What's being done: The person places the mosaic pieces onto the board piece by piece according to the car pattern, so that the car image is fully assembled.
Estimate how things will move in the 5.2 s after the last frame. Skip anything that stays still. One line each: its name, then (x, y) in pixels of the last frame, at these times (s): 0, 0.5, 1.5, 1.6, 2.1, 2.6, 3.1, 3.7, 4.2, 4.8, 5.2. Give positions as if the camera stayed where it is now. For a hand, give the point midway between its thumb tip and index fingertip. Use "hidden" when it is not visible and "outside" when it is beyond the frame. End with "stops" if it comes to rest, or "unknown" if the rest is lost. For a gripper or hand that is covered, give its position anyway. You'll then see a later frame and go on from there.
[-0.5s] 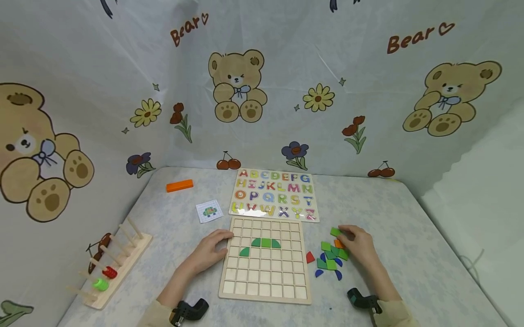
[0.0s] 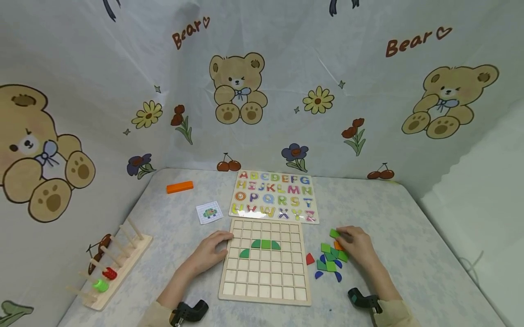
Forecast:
light green square tile: (334, 234) (332, 228) (302, 225) (297, 226) (276, 230) (260, 240) (254, 247) (255, 251) stops
right hand: (341, 235) (339, 231) (309, 227) (304, 228) (282, 232) (264, 241) (258, 248) (260, 253) stops

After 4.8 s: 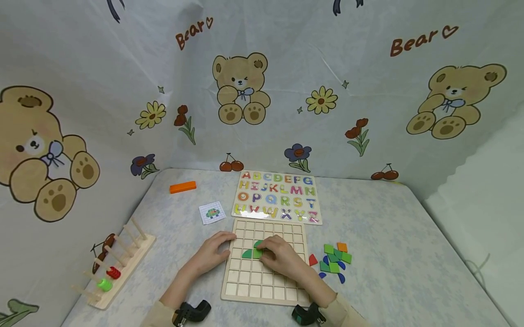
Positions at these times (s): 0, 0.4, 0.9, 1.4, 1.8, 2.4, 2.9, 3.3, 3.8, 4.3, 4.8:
orange square tile: (341, 247) (341, 247) (341, 247) (341, 247) (341, 247) (341, 247) (341, 246) (342, 247) (343, 241) (330, 234) (301, 235)
right hand: (261, 255) (260, 257) (263, 248) (309, 233) (343, 231) (350, 241) (348, 244) (348, 246) (351, 242) (337, 236) (307, 237)

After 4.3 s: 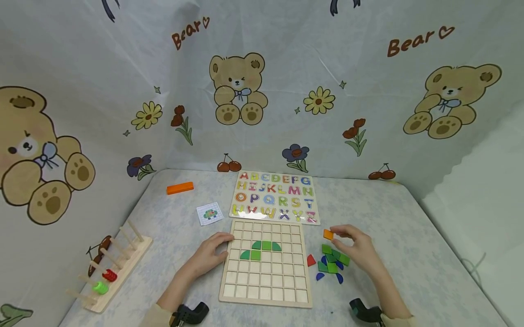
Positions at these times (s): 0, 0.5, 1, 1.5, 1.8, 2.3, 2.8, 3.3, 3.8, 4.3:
orange square tile: (328, 234) (299, 235) (278, 238) (271, 244) (269, 249) (268, 255) stops
right hand: (334, 236) (306, 237) (284, 241) (277, 247) (274, 252) (273, 257) (273, 257) (272, 257) (271, 258) (272, 253)

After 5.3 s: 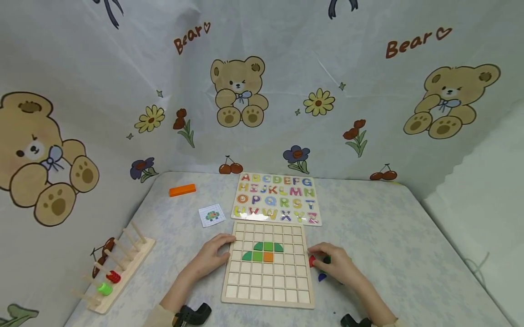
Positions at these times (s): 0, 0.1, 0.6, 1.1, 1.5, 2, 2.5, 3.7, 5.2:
red quarter-circle tile: (311, 261) (311, 261) (313, 256) (315, 254) (315, 254) (315, 254) (316, 254) (285, 247) (279, 257)
right hand: (313, 258) (313, 259) (315, 257) (318, 255) (317, 255) (317, 254) (316, 254) (287, 247) (278, 258)

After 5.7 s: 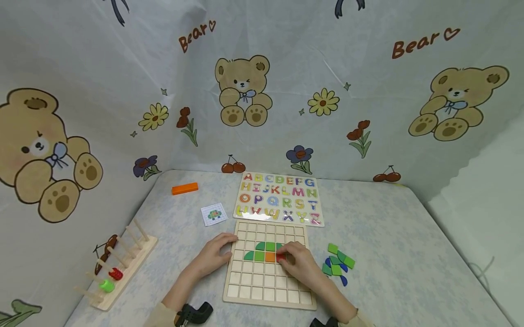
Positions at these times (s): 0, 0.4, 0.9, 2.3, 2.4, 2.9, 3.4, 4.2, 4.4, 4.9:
light green square tile: (349, 262) (349, 262) (349, 262) (349, 262) (349, 262) (349, 262) (349, 262) (352, 255) (352, 251) (350, 249)
right hand: (280, 259) (280, 258) (308, 242) (337, 246) (335, 246) (334, 248) (350, 243) (349, 253) (349, 252) (350, 249)

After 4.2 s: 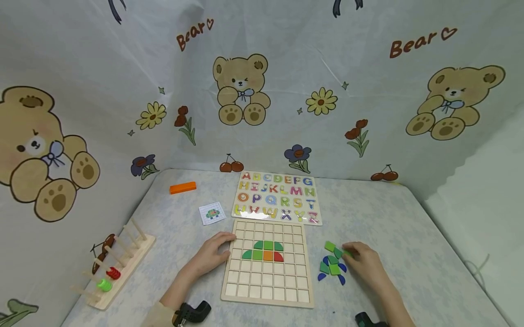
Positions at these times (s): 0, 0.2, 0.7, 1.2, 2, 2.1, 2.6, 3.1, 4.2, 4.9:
dark green quarter-circle tile: (338, 253) (338, 253) (338, 253) (337, 251) (334, 247) (332, 246) (332, 245) (331, 245) (310, 239) (291, 250)
right hand: (347, 252) (347, 251) (348, 247) (341, 252) (338, 247) (337, 246) (338, 246) (332, 246) (310, 240) (291, 251)

